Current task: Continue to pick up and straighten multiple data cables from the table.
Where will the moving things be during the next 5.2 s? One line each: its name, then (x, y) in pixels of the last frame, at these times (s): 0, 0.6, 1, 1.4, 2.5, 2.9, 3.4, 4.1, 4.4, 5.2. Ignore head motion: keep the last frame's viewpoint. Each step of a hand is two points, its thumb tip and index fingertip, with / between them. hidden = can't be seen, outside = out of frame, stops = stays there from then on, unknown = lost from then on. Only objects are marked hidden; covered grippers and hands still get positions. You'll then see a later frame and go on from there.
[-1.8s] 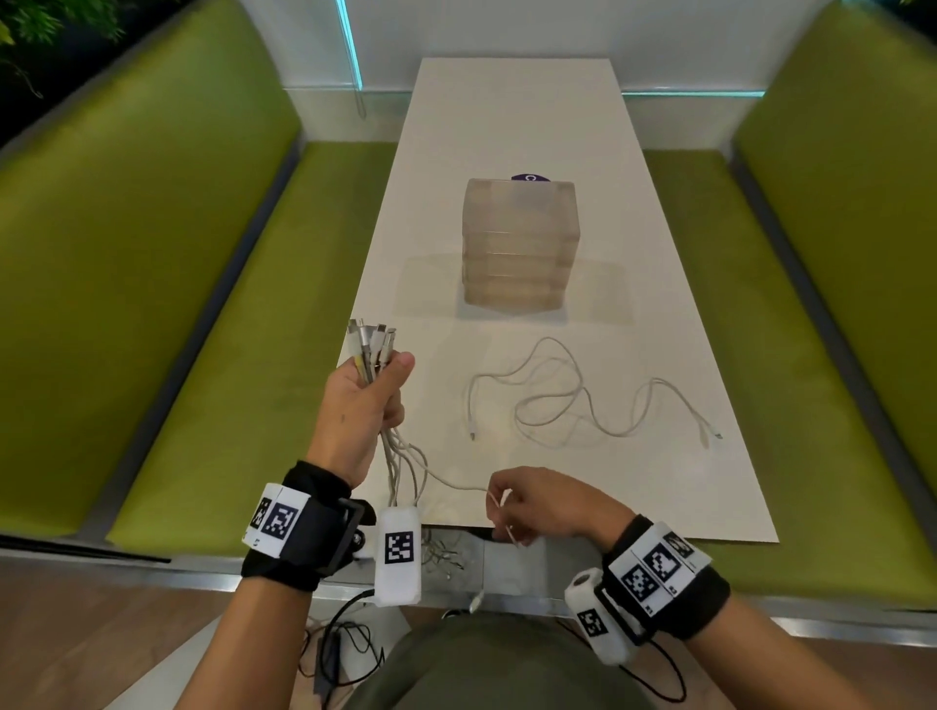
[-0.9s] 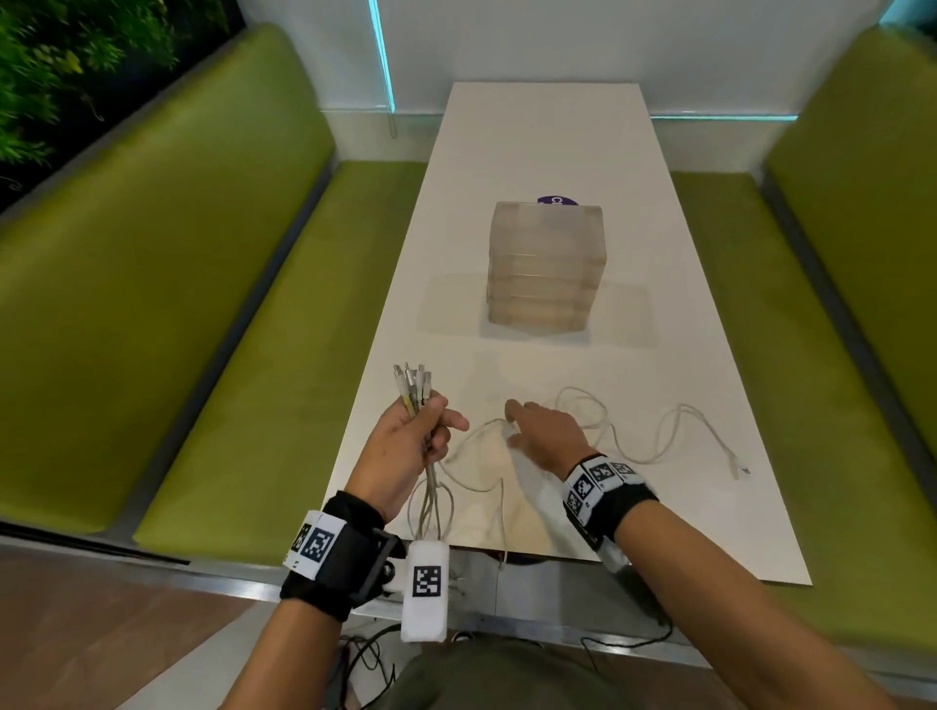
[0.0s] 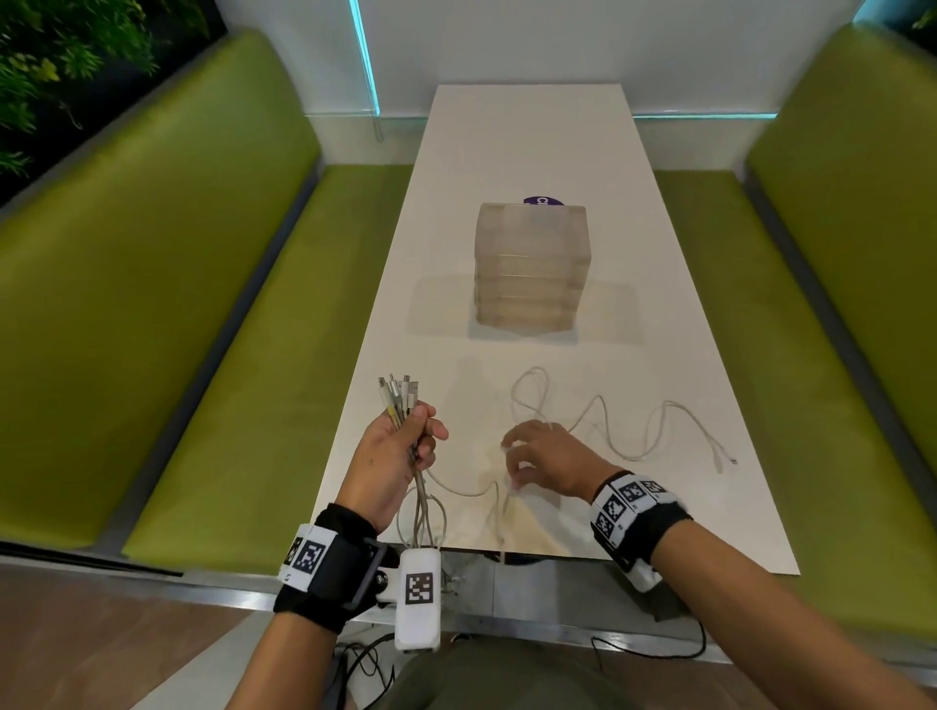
bundle of white data cables: (414, 460) (437, 455) (441, 459) (357, 449) (395, 467) (428, 472) (415, 466) (433, 487) (443, 498) (420, 494)
white data cable: (596, 398) (586, 442) (584, 442) (553, 455) (492, 444) (492, 425) (500, 425) (496, 472) (499, 489) (514, 520)
left hand: (420, 408)/(432, 414) (432, 396)/(456, 396) (438, 400)/(461, 406) (323, 380)/(334, 386) (405, 400)/(419, 419) (447, 415)/(438, 436) (436, 414)/(429, 442) (454, 442)/(432, 464) (472, 457)/(452, 470) (465, 452)/(454, 450)
right hand: (515, 483)/(515, 478) (452, 430)/(449, 443) (448, 439)/(451, 456) (535, 447)/(534, 468) (500, 438)/(499, 451) (483, 434)/(488, 434) (493, 435)/(485, 464) (495, 474)/(493, 474) (499, 503)/(497, 502) (521, 524)/(518, 528)

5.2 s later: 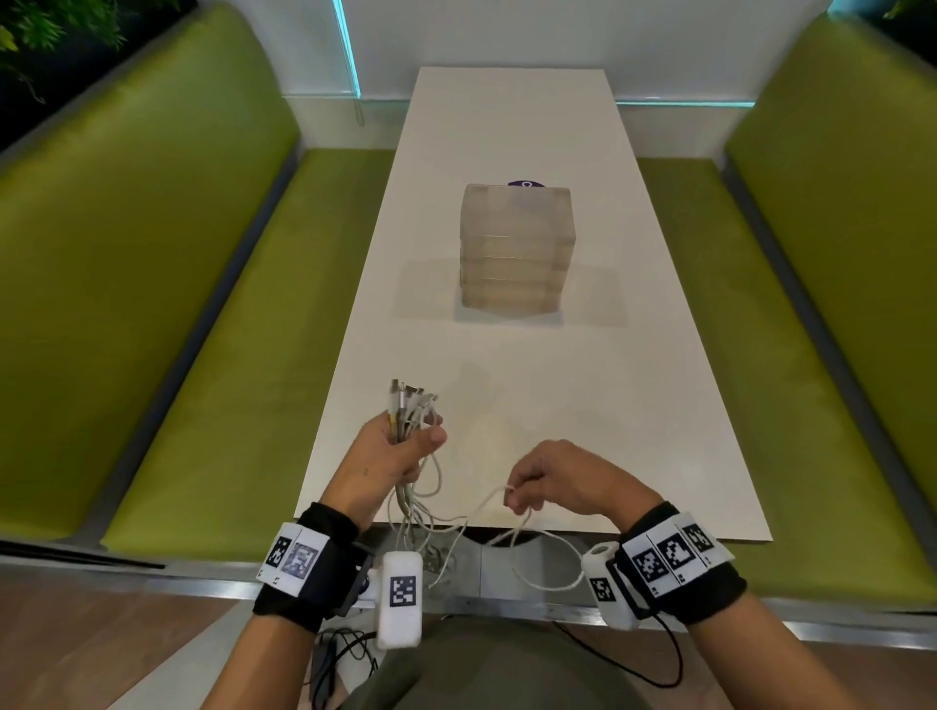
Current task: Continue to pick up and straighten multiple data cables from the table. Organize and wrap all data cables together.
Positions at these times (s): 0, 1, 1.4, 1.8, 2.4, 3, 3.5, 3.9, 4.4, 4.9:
bundle of white data cables: (408, 468) (406, 451) (467, 416) (497, 393) (506, 362) (494, 359) (516, 342) (467, 381) (469, 352) (486, 341)
left hand: (454, 426)/(442, 427) (428, 387)/(418, 409) (487, 336)/(488, 367) (537, 286)/(521, 316) (489, 172)/(525, 263) (449, 186)/(544, 274) (513, 247)/(543, 306) (522, 293)/(498, 335) (494, 288)/(497, 312) (466, 232)/(496, 239)
right hand: (508, 498)/(506, 502) (552, 501)/(515, 494) (444, 448)/(434, 457) (476, 399)/(491, 435) (487, 334)/(476, 356) (496, 265)/(494, 256) (532, 184)/(519, 199) (524, 336)/(508, 267) (530, 270)/(534, 292) (477, 291)/(475, 314)

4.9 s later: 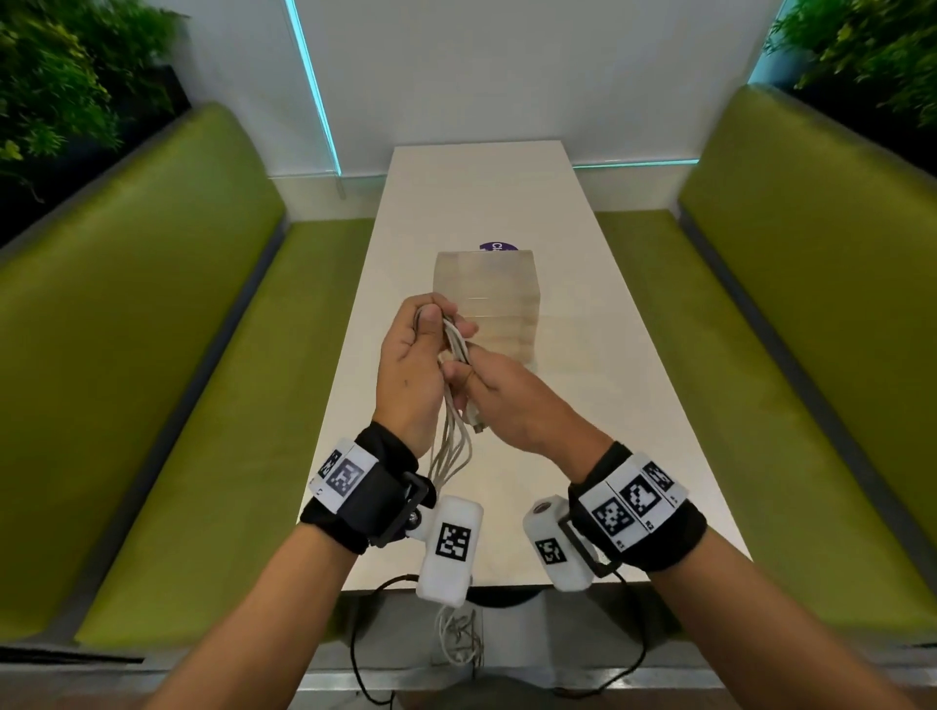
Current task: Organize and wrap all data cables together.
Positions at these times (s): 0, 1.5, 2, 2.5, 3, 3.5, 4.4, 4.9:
bundle of white data cables: (454, 403) (493, 393) (521, 360) (539, 345) (485, 451) (465, 460) (498, 449) (498, 445)
left hand: (428, 306)/(456, 311) (491, 340)/(491, 313) (514, 401)/(503, 444) (489, 398)/(479, 453) (492, 389)/(512, 475) (501, 438)/(486, 479) (514, 448)/(491, 474) (516, 445)/(491, 471)
right hand: (442, 358)/(442, 378) (473, 362)/(477, 398) (509, 318)/(503, 349) (524, 326)/(516, 349) (530, 439)/(499, 451) (472, 462)/(486, 447) (506, 476)/(526, 480) (502, 474)/(525, 478)

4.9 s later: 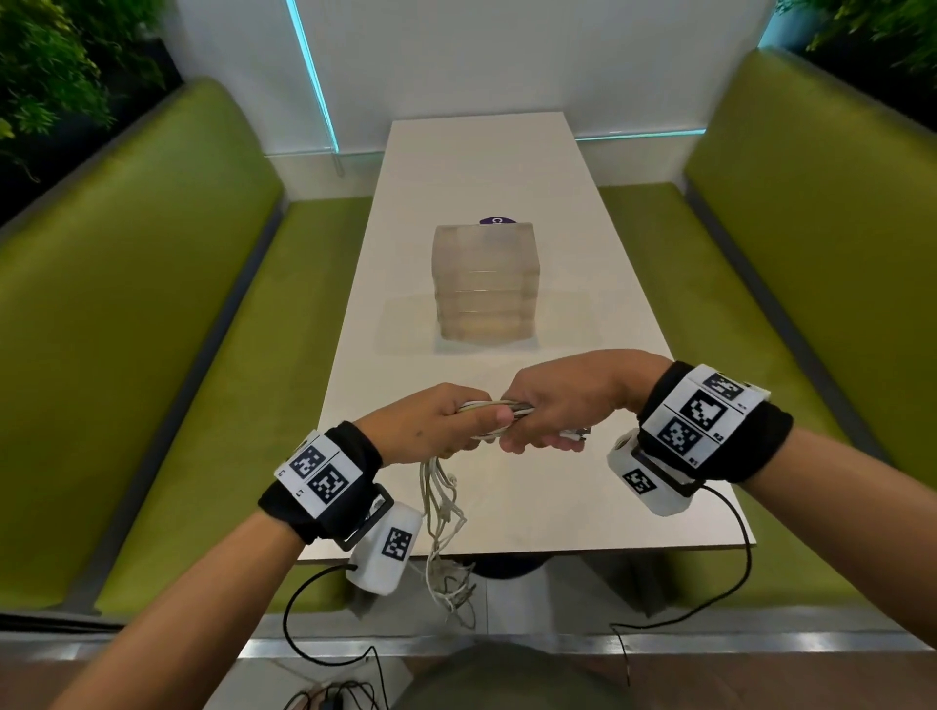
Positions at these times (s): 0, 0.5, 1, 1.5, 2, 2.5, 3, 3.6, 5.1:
bundle of white data cables: (495, 413) (494, 317) (469, 324) (450, 367) (453, 369) (456, 383) (482, 341) (510, 299) (482, 433)
left hand: (512, 412)/(488, 439) (471, 370)/(483, 404) (444, 343)/(472, 345) (421, 326)/(458, 316) (483, 361)/(441, 283) (486, 333)/(460, 340) (473, 394)/(446, 317) (476, 389)/(511, 408) (518, 458)/(503, 478)
right hand: (499, 441)/(522, 446) (509, 335)/(539, 338) (466, 335)/(479, 353) (428, 425)/(444, 386) (438, 409)/(439, 417) (431, 406)/(434, 430) (456, 350)/(448, 389) (495, 289)/(491, 328) (517, 447)/(506, 452)

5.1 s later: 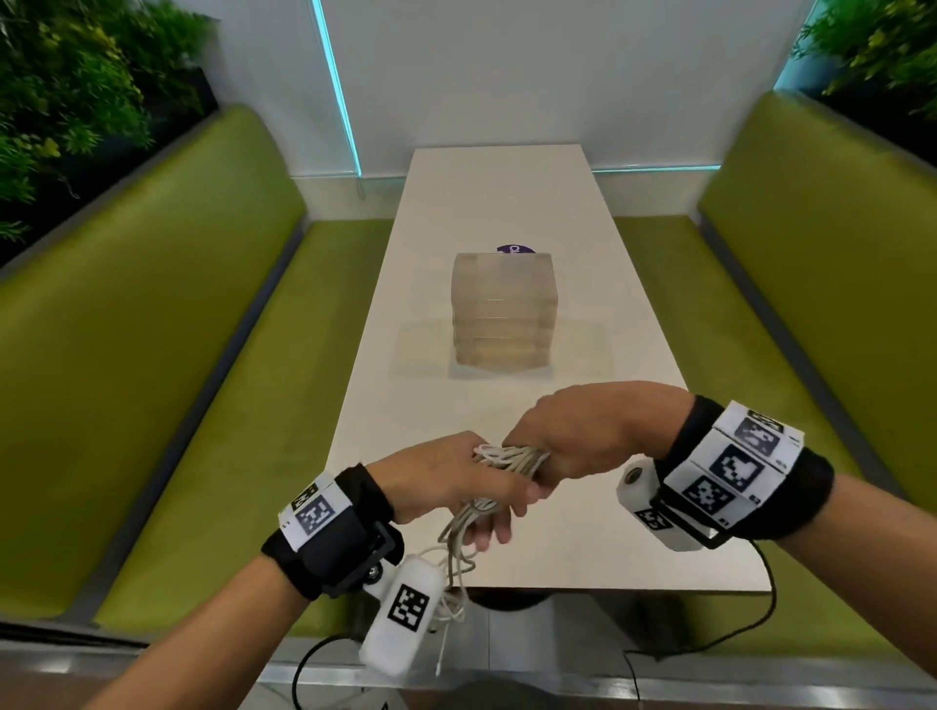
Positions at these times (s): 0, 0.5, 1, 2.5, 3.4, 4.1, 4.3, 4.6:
bundle of white data cables: (502, 466) (512, 469) (503, 465) (462, 394) (474, 398) (521, 360) (519, 374) (504, 439)
left hand: (539, 494)/(522, 514) (539, 499)/(510, 520) (533, 480)/(509, 513) (491, 394)/(458, 338) (501, 390)/(469, 343) (495, 445)/(476, 478) (492, 447)/(476, 479) (494, 462)/(498, 488)
right hand: (537, 482)/(524, 486) (537, 519)/(530, 534) (507, 515)/(504, 520) (448, 447)/(449, 450) (442, 435)/(457, 462) (492, 394)/(506, 413) (493, 412)/(505, 419) (515, 482)/(508, 478)

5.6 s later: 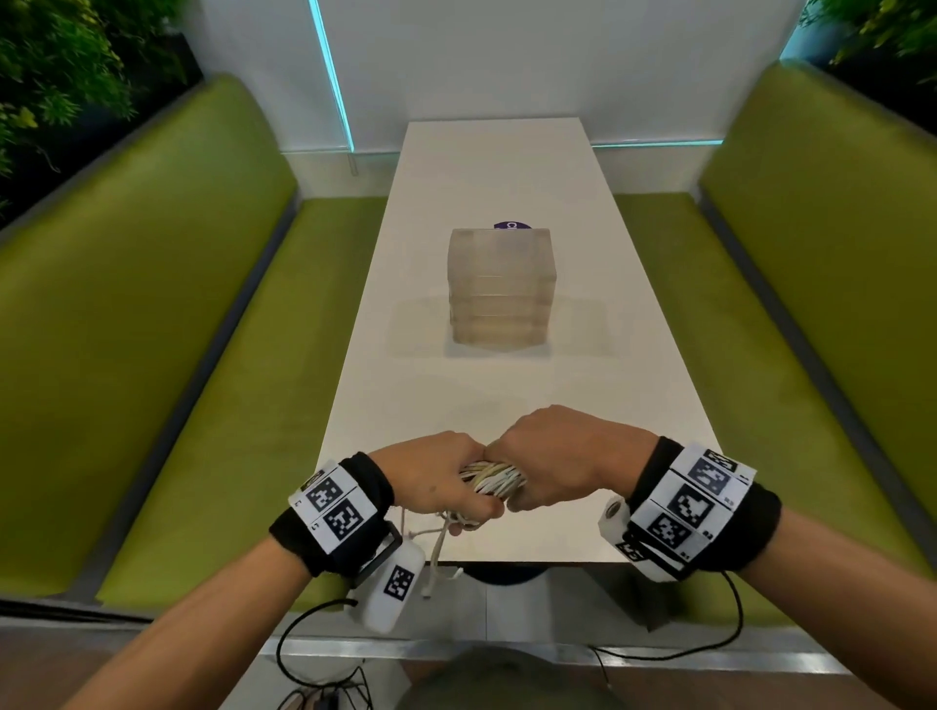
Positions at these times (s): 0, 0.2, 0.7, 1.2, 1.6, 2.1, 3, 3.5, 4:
bundle of white data cables: (492, 479) (490, 466) (489, 446) (504, 360) (515, 334) (477, 365) (478, 372) (519, 348) (504, 394)
left hand: (500, 509)/(495, 502) (499, 498)/(499, 484) (506, 479)/(506, 457) (483, 414)/(483, 438) (427, 316)/(466, 314) (433, 320)/(473, 318) (515, 351)/(496, 324) (524, 433)/(501, 381) (487, 431)/(509, 422)
right hand: (505, 496)/(490, 474) (501, 475)/(485, 455) (495, 450)/(481, 427) (502, 378)/(510, 365) (492, 360)/(504, 369) (451, 413)/(460, 375) (450, 421)/(437, 392) (488, 370)/(487, 378) (499, 442)/(510, 439)

